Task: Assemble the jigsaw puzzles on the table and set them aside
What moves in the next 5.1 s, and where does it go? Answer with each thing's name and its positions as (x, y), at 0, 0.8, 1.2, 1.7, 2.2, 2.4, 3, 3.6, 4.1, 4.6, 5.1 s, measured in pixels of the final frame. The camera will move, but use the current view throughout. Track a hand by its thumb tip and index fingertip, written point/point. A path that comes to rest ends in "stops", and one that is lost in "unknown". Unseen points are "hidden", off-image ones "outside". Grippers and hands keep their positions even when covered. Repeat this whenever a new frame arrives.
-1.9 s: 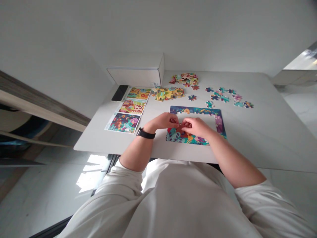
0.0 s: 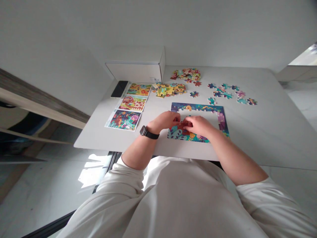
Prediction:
left hand: (177, 124)/(178, 123) (178, 124)/(178, 123) (178, 121)/(178, 122) (180, 116)/(182, 114) (184, 107)/(185, 103) (182, 103)/(184, 100) (180, 108)/(181, 107) stops
right hand: (184, 128)/(184, 126) (185, 126)/(184, 125) (186, 125)/(184, 125) (189, 119)/(188, 118) (226, 103)/(223, 102) (226, 106)/(223, 104) (220, 111)/(220, 108) (222, 111)/(219, 108) (225, 111)/(219, 108) (220, 111)/(218, 108) (219, 110)/(217, 107)

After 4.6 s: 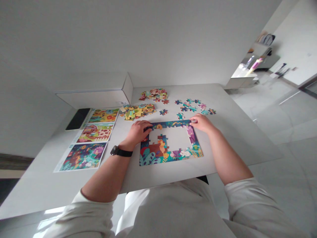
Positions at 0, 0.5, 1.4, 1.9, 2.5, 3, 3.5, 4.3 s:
dark blue puzzle piece: (163, 112) (163, 112) (163, 112) (163, 112) (165, 113) (157, 130) (154, 130) (153, 135)
left hand: (151, 129)/(153, 127) (151, 129)/(153, 126) (147, 122)/(149, 121) (147, 122)/(149, 120) (146, 122)/(149, 119) (149, 122)/(150, 119) (150, 131)/(152, 127) (148, 139)/(151, 135)
right hand: (191, 124)/(189, 121) (190, 123)/(187, 121) (192, 118)/(189, 116) (168, 114)/(167, 111) (166, 113)/(167, 111) (159, 128)/(161, 125) (158, 132)/(160, 128) (157, 139)/(156, 137)

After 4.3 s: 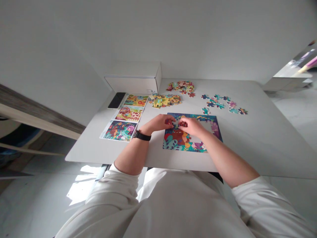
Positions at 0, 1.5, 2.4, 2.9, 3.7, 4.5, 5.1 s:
left hand: (171, 126)/(175, 123) (170, 121)/(173, 120) (172, 124)/(174, 120) (171, 124)/(172, 120) (169, 121)/(173, 120) (172, 122)/(173, 124) (173, 119)/(172, 121)
right hand: (179, 128)/(178, 126) (179, 129)/(179, 126) (180, 129)/(180, 126) (180, 130)/(179, 126) (179, 125)/(180, 124) (180, 122)/(181, 121) (182, 119)/(182, 115)

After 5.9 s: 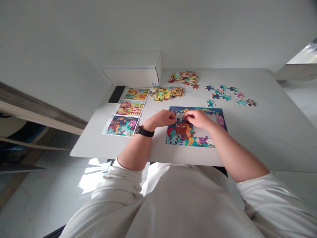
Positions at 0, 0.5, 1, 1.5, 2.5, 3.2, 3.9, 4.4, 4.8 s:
dark blue puzzle piece: (180, 119) (181, 112) (181, 114) stops
left hand: (174, 121)/(172, 124) (175, 113)/(173, 116) (172, 112)/(172, 115) (170, 113)/(172, 113) (173, 117)/(176, 117) (176, 116)/(180, 115) (173, 108)/(175, 106) (169, 106)/(170, 105) (169, 105)/(171, 105)
right hand: (187, 118)/(183, 119) (186, 115)/(182, 108) (184, 118)/(181, 111) (184, 118)/(181, 112) (182, 120)/(179, 119) (223, 90)/(219, 89) (223, 108)/(220, 110) (202, 88)/(201, 88) (193, 93)/(196, 90)

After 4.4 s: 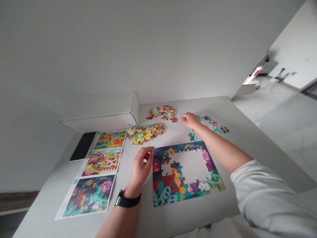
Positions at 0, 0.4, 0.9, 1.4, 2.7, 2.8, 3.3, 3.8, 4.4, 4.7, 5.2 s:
red-brown puzzle piece with dark tab: (174, 120) (174, 122) (179, 129) (172, 159) (169, 167) (169, 166) (169, 168) (168, 166) (168, 166) (168, 166) (169, 168)
left hand: (152, 153)/(154, 150) (152, 153)/(154, 151) (155, 153)/(158, 149) (166, 159)/(164, 155) (160, 156)/(161, 153) (160, 156)/(160, 153) (160, 158)/(160, 154) (161, 164)/(161, 160) (162, 164)/(163, 161) (162, 164)/(163, 161) (167, 171)/(171, 168)
right hand: (182, 120)/(180, 120) (175, 125)/(176, 122) (179, 128)/(179, 126) (175, 157)/(176, 153) (171, 163)/(171, 161) (171, 164)/(170, 163) (171, 167)/(169, 164) (171, 165)/(170, 161) (172, 166)/(169, 164) (172, 165)/(169, 162) (178, 165)/(175, 161)

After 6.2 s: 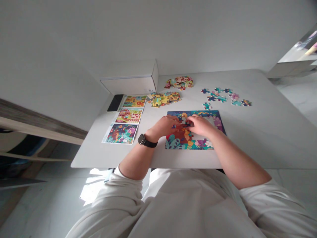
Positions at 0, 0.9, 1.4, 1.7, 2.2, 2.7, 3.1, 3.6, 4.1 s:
teal puzzle piece: (207, 106) (207, 106) (207, 106) (207, 106) (207, 106) (207, 106) (207, 106) (206, 105) (201, 101)
left hand: (177, 130)/(181, 129) (176, 129)/(179, 123) (176, 129)/(179, 123) (179, 130)/(182, 123) (179, 134)/(182, 121) (177, 138)/(179, 118) (176, 126)/(177, 115) (177, 120)/(179, 115) (178, 120)/(179, 114)
right hand: (187, 128)/(186, 123) (186, 127)/(184, 123) (185, 128)/(184, 124) (186, 123)/(185, 121) (211, 118)/(207, 112) (219, 136)/(211, 122) (216, 119)/(212, 112) (209, 108)/(206, 107) (212, 107)/(209, 103)

